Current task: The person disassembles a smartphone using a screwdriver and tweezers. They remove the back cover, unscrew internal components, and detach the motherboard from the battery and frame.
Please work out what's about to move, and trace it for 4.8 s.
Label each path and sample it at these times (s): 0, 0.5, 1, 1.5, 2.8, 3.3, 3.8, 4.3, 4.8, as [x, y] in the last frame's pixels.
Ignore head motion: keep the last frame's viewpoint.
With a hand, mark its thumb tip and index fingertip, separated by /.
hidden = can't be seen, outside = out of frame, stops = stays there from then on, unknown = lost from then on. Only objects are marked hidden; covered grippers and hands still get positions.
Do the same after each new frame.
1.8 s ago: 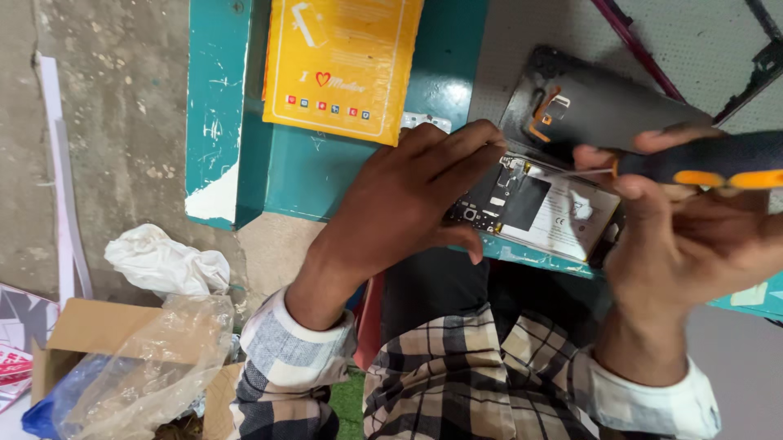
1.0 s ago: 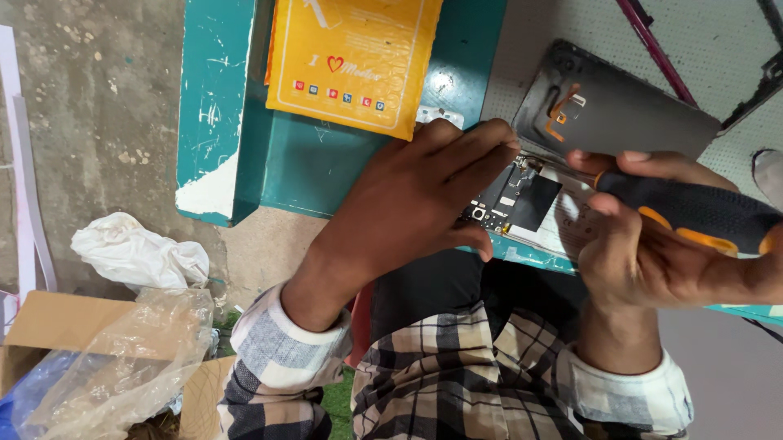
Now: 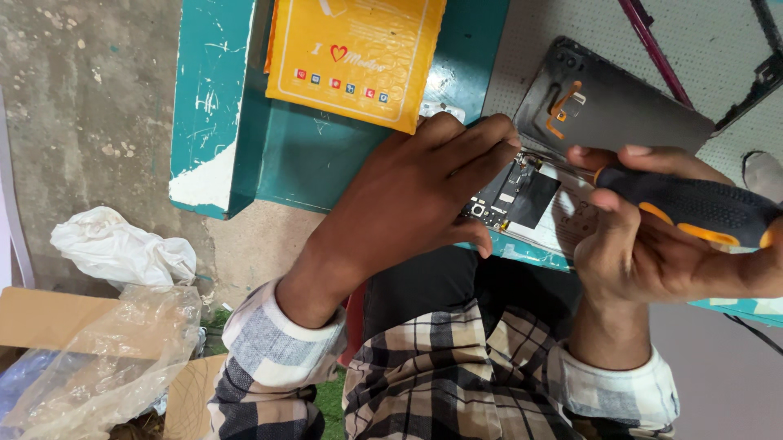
black and orange screwdriver: [658, 198] [657, 200] [618, 196] [614, 198] [619, 178] [625, 181] [621, 175] [629, 172] [622, 185]
left hand: [480, 255]/[511, 147] [481, 256]/[510, 148] [481, 256]/[509, 150] [484, 253]/[505, 161] [479, 255]/[507, 160] [496, 211]/[506, 166] [490, 205]/[507, 173] [493, 198]/[510, 171] [490, 194]/[502, 169]
right hand: [617, 177]/[778, 228] [617, 176]/[771, 235] [577, 187]/[699, 204] [583, 186]/[657, 203] [560, 178]/[707, 166] [558, 192]/[718, 185] [548, 190]/[697, 175] [574, 180]/[739, 162] [543, 204]/[705, 180]

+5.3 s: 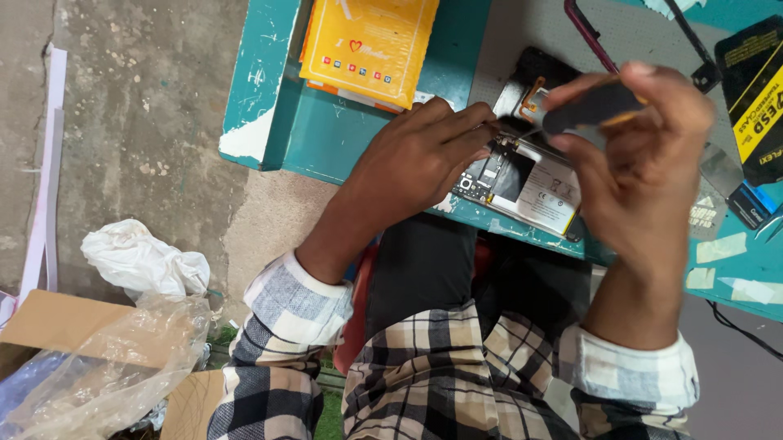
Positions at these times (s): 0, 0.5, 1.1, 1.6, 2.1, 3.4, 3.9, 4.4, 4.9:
black and orange screwdriver: [579, 111] [575, 125] [585, 103] [580, 108] [627, 100] [712, 179] [700, 164] stops
left hand: [479, 160]/[492, 132] [475, 159]/[491, 131] [481, 158]/[493, 129] [482, 159]/[497, 129] [487, 155]/[496, 129] [491, 209]/[509, 108] [494, 199]/[502, 94] [484, 198]/[501, 82] [479, 201]/[499, 85]
right hand: [543, 143]/[619, 78] [529, 150]/[611, 80] [553, 136]/[632, 79] [534, 145]/[658, 32] [589, 125]/[723, 77] [692, 207]/[717, 217] [575, 165]/[553, 163] [546, 140]/[525, 136] [545, 135]/[520, 136]

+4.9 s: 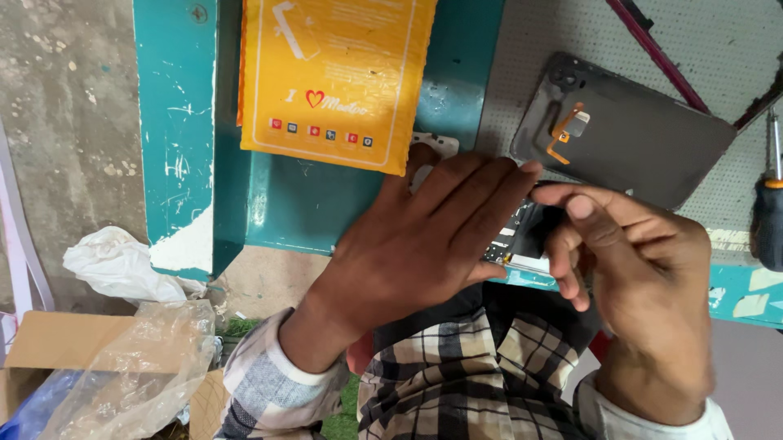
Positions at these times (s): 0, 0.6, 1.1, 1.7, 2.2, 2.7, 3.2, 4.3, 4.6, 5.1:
left hand: [494, 286]/[526, 165] [491, 289]/[525, 173] [491, 290]/[525, 178] [495, 288]/[514, 191] [495, 286]/[515, 194] [499, 288]/[516, 193] [499, 293]/[515, 198] [506, 294]/[517, 194] [507, 296]/[517, 194] [501, 296]/[511, 193]
right hand: [582, 200]/[547, 191] [580, 203]/[551, 193] [581, 200]/[548, 195] [579, 193]/[544, 194] [577, 194]/[545, 196] [571, 197]/[546, 197] [575, 200]/[553, 192] [543, 210]/[551, 205] [552, 207]/[569, 205] [570, 208]/[570, 188]

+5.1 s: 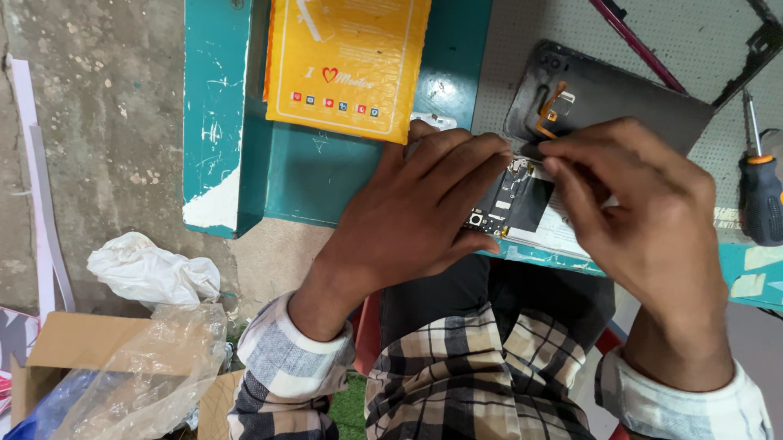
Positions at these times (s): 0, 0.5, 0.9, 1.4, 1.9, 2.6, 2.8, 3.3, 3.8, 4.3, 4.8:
magenta phone back cover with black inside: [609, 104] [609, 104] [609, 104] [609, 104] [609, 104] [599, 108] [594, 105] [596, 108] [645, 103] [715, 93] [703, 95]
left hand: [496, 255]/[500, 154] [487, 249]/[503, 156] [491, 261]/[502, 159] [500, 172]/[512, 148] [499, 155]/[501, 151] [498, 146]/[511, 128] [498, 151]/[507, 141] [491, 140]/[502, 123] [506, 115]/[516, 93] [538, 83]/[553, 42] [550, 47]/outside
right hand: [552, 162]/[550, 143] [624, 144]/[624, 134] [715, 187]/[732, 174] [744, 187]/[761, 184] [722, 198]/[752, 184] [614, 167]/[680, 73] [613, 162]/[673, 67] [633, 127]/[688, 82] [722, 98]/[746, 80] outside outside

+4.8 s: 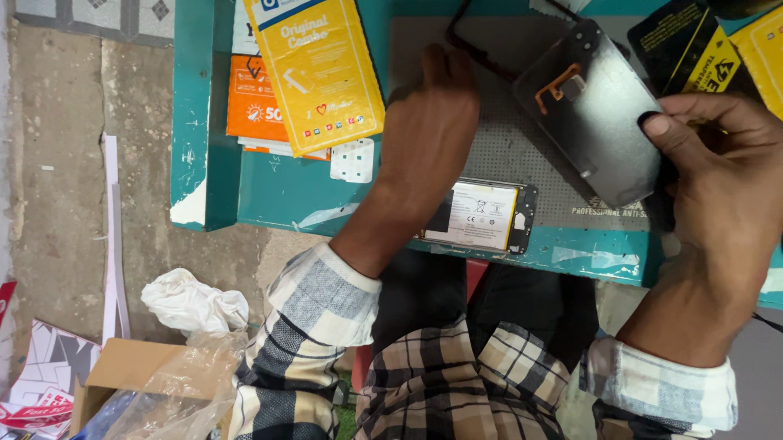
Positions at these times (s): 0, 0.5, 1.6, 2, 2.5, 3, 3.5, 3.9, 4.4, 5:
magenta phone back cover with black inside: [593, 115] [582, 120] [551, 147] [550, 173] [537, 193] [540, 208] [537, 228] [541, 239] stops
left hand: [448, 94]/[445, 56] [436, 101]/[447, 66] [506, 218]/[526, 209] [425, 205]/[431, 188] [464, 178]/[462, 159] [485, 185]/[493, 161] [487, 201]/[487, 181] [482, 213]/[483, 183] [480, 206]/[470, 170] [473, 196]/[488, 163]
right hand: [649, 117]/[663, 104] [634, 120]/[652, 102] [605, 140]/[618, 126] [600, 179]/[618, 170] [586, 192]/[603, 180] [585, 210]/[601, 189] [586, 228]/[603, 203] [599, 235]/[611, 219] [592, 235]/[609, 219] [589, 222]/[604, 208]

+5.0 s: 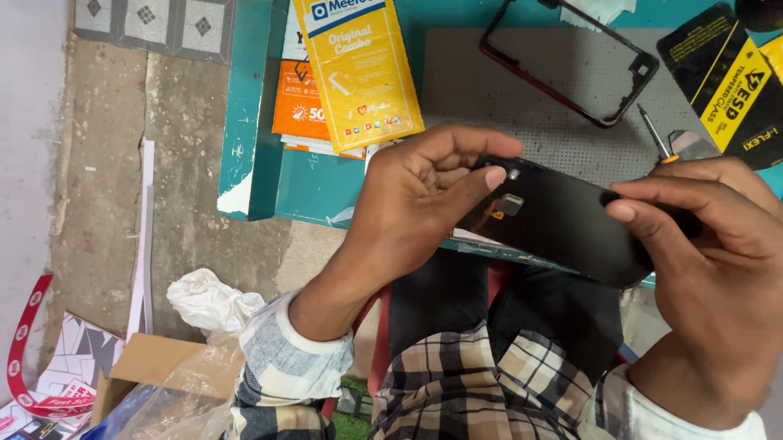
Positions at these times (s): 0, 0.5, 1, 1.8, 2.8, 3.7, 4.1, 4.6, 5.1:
magenta phone back cover with black inside: [563, 220] [557, 214] [565, 227] [564, 207] [590, 216] [595, 230] [581, 238] [655, 204] [678, 192]
left hand: [498, 176]/[512, 145] [504, 173]/[505, 138] [504, 178]/[519, 141] [460, 202]/[498, 150] [498, 273]/[508, 161] [499, 280]/[513, 210] [494, 277]/[512, 192] [373, 167]/[375, 131] [401, 213]/[409, 171]
right hand: [611, 205]/[625, 190] [607, 207]/[621, 183] [628, 207]/[634, 198] [629, 200]/[642, 189] [552, 272]/[549, 276] [576, 303]/[592, 316] [582, 290]/[604, 285] [699, 210]/[695, 207] [694, 221]/[686, 211]

